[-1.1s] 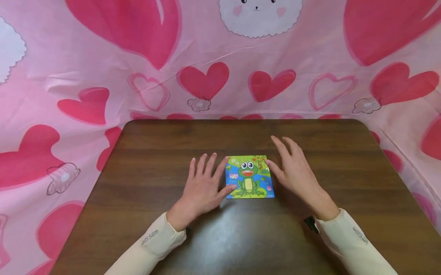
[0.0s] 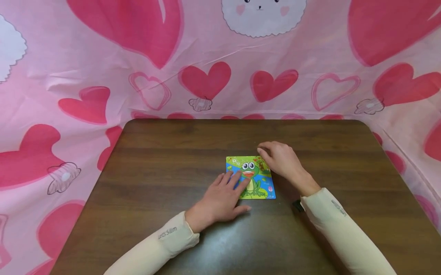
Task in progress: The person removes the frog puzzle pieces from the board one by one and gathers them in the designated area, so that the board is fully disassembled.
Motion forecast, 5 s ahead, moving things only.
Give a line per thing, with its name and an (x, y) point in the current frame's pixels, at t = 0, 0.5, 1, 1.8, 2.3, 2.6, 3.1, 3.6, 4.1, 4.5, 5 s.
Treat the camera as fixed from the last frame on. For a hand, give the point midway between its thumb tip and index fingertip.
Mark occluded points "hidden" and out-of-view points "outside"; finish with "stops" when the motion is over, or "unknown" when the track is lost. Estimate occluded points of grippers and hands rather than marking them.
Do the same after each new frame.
left hand: (251, 195) (256, 195) (260, 197) (265, 192) stops
right hand: (259, 150) (252, 151) (244, 150) (239, 149) (233, 149) (231, 149) (229, 151) (227, 152) stops

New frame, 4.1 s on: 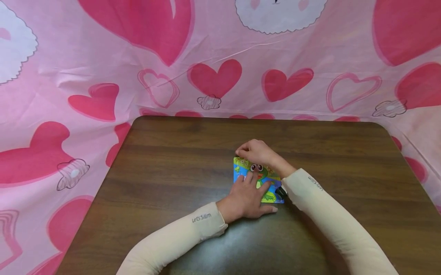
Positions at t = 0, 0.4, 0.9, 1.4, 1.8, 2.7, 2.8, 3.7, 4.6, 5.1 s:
green and blue corner puzzle piece: (242, 165) (242, 165) (242, 165) (241, 165) (241, 164) (262, 155) (266, 154) (306, 159) (320, 167) (320, 168)
right hand: (236, 154) (236, 157) (236, 155) (236, 158) (239, 157) (262, 144) (265, 144) (307, 148) (321, 155) (321, 158)

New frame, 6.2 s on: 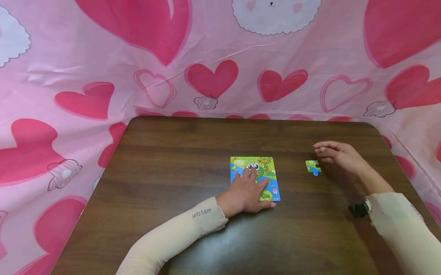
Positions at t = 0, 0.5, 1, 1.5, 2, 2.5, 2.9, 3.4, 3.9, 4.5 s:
right hand: (319, 148) (312, 141) (299, 137) (284, 138) (274, 142) (262, 143) (256, 144) (251, 148) (248, 150) (247, 152)

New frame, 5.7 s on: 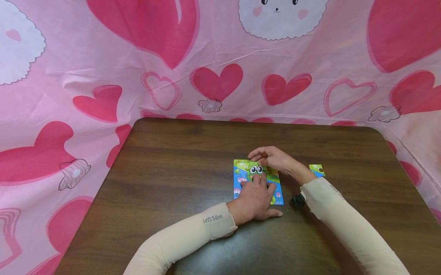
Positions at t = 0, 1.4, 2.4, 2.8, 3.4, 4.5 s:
frog eyes puzzle piece: (256, 168) (257, 168) (270, 157) (284, 153) (316, 153) (345, 165)
right hand: (255, 161) (255, 161) (267, 148) (282, 143) (314, 142) (342, 154)

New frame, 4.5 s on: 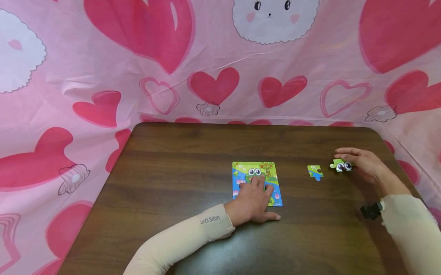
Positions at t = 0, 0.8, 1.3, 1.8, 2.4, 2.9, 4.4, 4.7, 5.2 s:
right hand: (339, 155) (336, 158) (340, 155) (344, 149) (325, 147) (303, 145) (271, 154) (269, 155) (266, 156)

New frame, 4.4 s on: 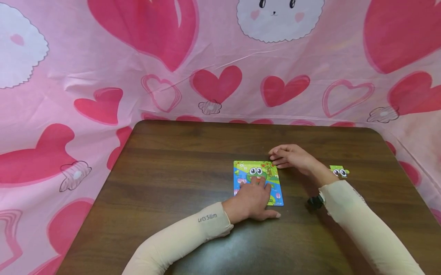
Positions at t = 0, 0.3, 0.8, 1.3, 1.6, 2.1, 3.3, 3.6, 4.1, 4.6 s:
green corner puzzle piece with red flowers: (269, 169) (269, 169) (269, 169) (269, 169) (269, 168) (269, 169) (270, 169) (270, 168) (283, 161) (305, 159)
right hand: (273, 153) (271, 154) (268, 155) (264, 159) (264, 158) (262, 164) (266, 165) (268, 162) (280, 155) (303, 151)

